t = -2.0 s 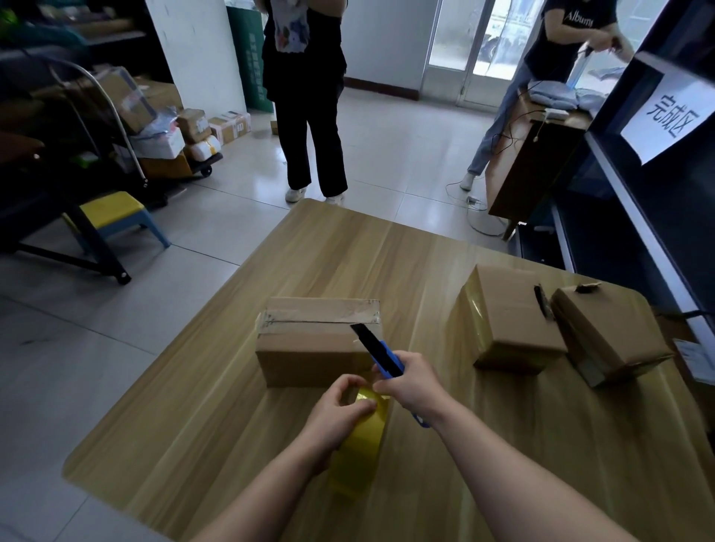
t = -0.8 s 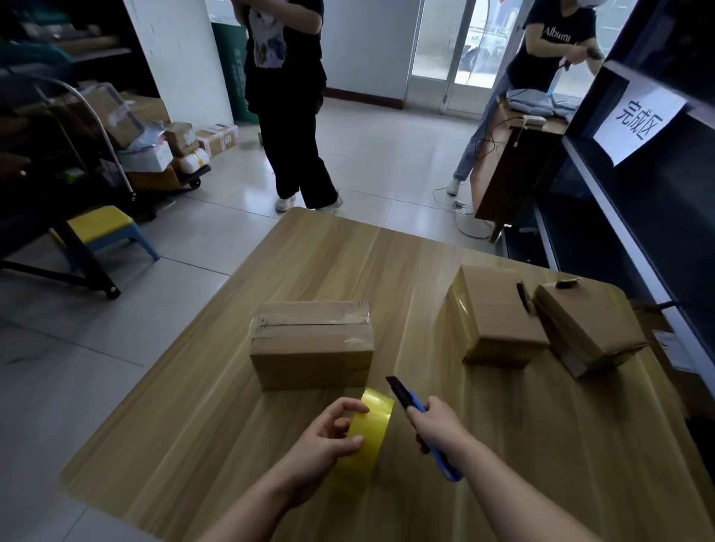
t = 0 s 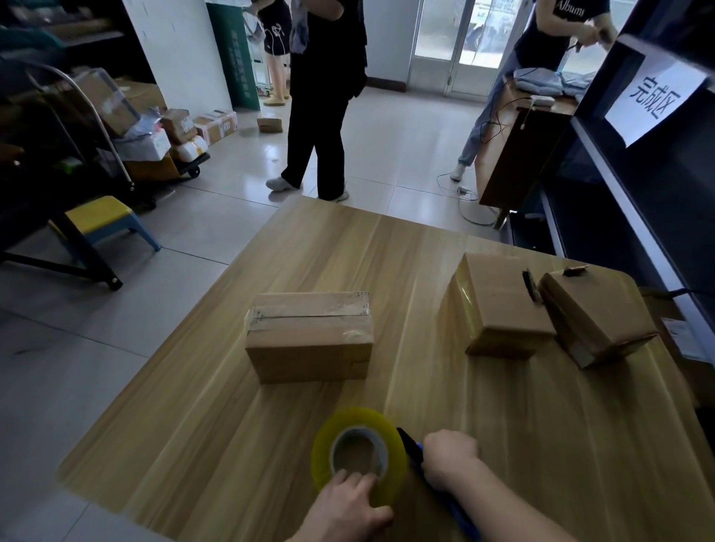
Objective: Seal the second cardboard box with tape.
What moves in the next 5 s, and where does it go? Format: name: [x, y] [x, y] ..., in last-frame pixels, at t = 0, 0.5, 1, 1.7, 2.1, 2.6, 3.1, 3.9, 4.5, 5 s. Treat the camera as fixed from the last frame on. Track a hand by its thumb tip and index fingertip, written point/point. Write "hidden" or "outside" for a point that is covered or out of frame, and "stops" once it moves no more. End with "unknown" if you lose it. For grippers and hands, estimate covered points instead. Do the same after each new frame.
cardboard box with shipping label: [309, 335] [307, 332] [309, 328] [308, 326] [324, 360] [328, 362] [326, 358] [328, 341] stops
blue utility knife: [440, 486] [425, 475] stops
left hand: [392, 510]/[383, 472] [350, 359]/[365, 317] [337, 364]/[353, 326] [347, 348]/[361, 295] [345, 318]/[320, 303] [334, 309]/[345, 305] [359, 329]/[370, 318] [347, 316]/[341, 283] [339, 318]/[324, 278] [331, 310]/[314, 274]
right hand: [429, 458]/[431, 457] [368, 344]/[382, 306] [367, 335]/[364, 308] [363, 346]/[358, 340] [363, 343]/[373, 350] [366, 305]/[376, 315] [367, 316]/[372, 324] [368, 309]/[377, 291] [338, 301]/[344, 280] [332, 296]/[344, 282]

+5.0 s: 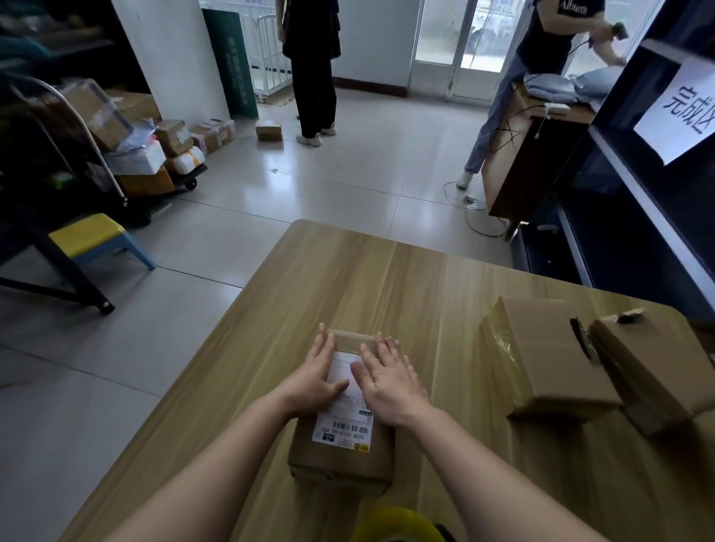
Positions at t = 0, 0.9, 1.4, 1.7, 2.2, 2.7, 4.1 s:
cardboard box with shipping label: [344, 413] [355, 408] [353, 392] [347, 409] [347, 432] [343, 433] [321, 421]
left hand: [351, 376]/[328, 328] [337, 349]/[340, 353] [343, 342]/[321, 317] [346, 327]/[332, 326] [374, 332]/[366, 309] [377, 337]/[372, 314] [294, 322]/[306, 344]
right hand: [353, 362]/[365, 338] [394, 359]/[385, 359] [379, 325]/[383, 327] [367, 325]/[367, 332] [375, 341]/[357, 350] [382, 343]/[364, 357] [344, 367]/[368, 368]

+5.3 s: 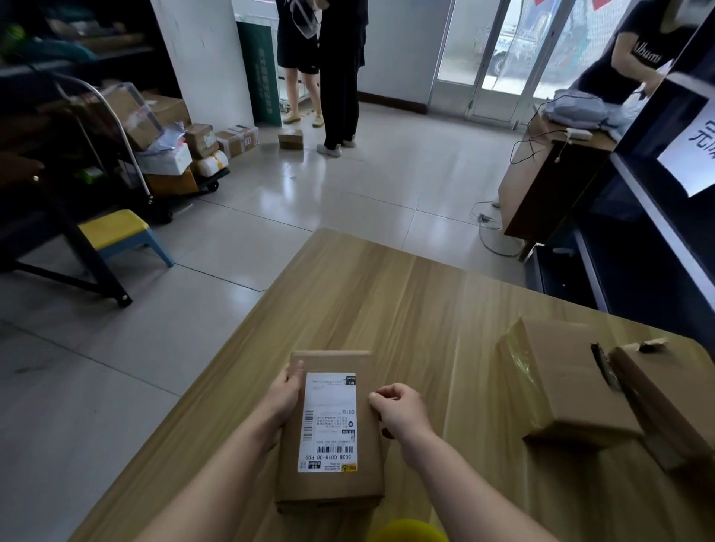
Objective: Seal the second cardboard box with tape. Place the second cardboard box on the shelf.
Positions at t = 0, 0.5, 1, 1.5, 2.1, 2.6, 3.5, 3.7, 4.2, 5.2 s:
cardboard box with shipping label: [331, 430] [335, 423] [398, 370] [496, 355] [696, 402] outside outside outside outside outside
left hand: [304, 361]/[301, 363] [306, 395]/[299, 399] [363, 352]/[360, 348] [453, 332]/[455, 338] [646, 365]/[662, 354] outside outside outside outside/[632, 514] [573, 519]/[540, 446]
right hand: [370, 396]/[372, 399] [371, 430]/[367, 427] [438, 378]/[446, 377] [558, 373]/[557, 361] outside outside outside outside outside outside

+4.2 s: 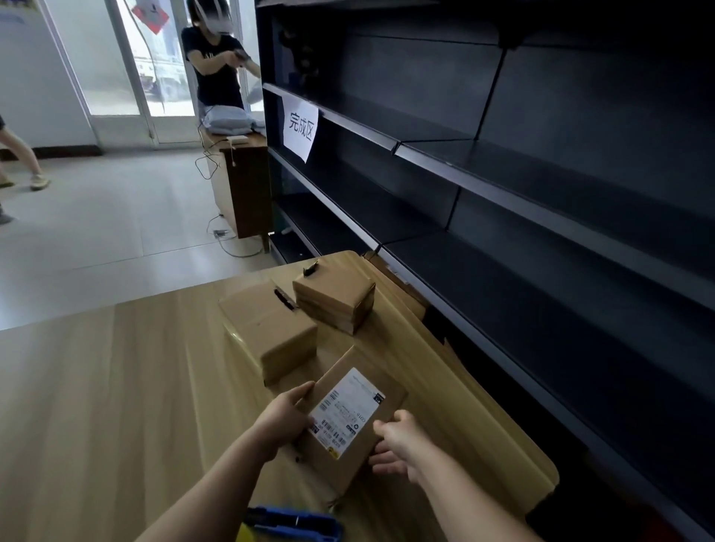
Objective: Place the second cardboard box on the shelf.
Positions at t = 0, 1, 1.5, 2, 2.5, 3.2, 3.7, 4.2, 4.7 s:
cardboard box with shipping label: [345, 422] [323, 408] [314, 412] [320, 431] [384, 360] [628, 243] outside outside outside
left hand: [313, 418]/[313, 379] [288, 412]/[257, 384] [282, 427]/[236, 434] [295, 436]/[285, 427] [348, 353]/[342, 346] [555, 205]/[543, 211] outside outside outside
right hand: [375, 423]/[396, 409] [379, 403]/[385, 418] [344, 420]/[375, 377] [364, 428]/[373, 427] [420, 359]/[427, 350] outside/[698, 218] outside outside outside

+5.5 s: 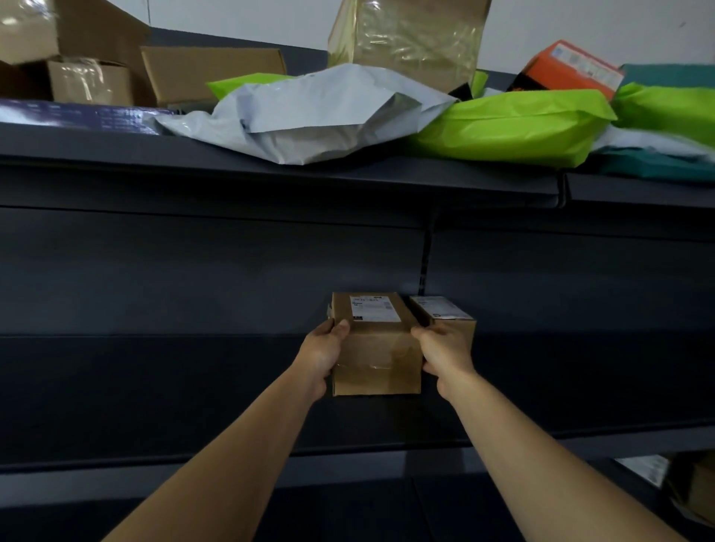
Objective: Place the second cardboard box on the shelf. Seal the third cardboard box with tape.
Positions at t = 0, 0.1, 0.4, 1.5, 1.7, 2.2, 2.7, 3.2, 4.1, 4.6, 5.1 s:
left hand: [345, 321]/[342, 320] [347, 321]/[340, 317] [350, 322]/[350, 316] [211, 318]/[232, 331] [102, 346]/[136, 361] outside unknown
right hand: [414, 328]/[415, 331] [415, 330]/[416, 332] [422, 322]/[421, 328] [274, 317]/[270, 328] [179, 341]/[179, 354] outside unknown

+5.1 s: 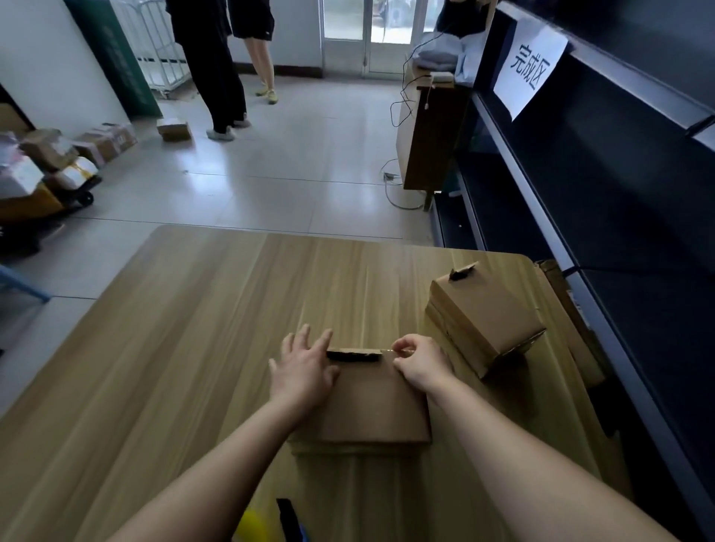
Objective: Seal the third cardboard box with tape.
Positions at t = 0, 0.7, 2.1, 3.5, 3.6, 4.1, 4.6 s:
cardboard box with long torn slit: [363, 400] [364, 425] [363, 426] [363, 434] [364, 434] [357, 448] [352, 454]
yellow tape roll: [250, 527] [250, 527] [250, 527] [250, 527] [250, 527] [250, 527] outside
left hand: [336, 365]/[329, 329] [333, 372]/[332, 373] [313, 364]/[319, 355] [298, 482]/[323, 422] [297, 481]/[321, 425] [223, 484]/[254, 442] outside/[188, 508]
right hand: [396, 360]/[391, 349] [369, 371]/[382, 363] [381, 365]/[384, 355] [320, 416]/[323, 378] [330, 412]/[341, 376] [295, 449]/[307, 398] outside

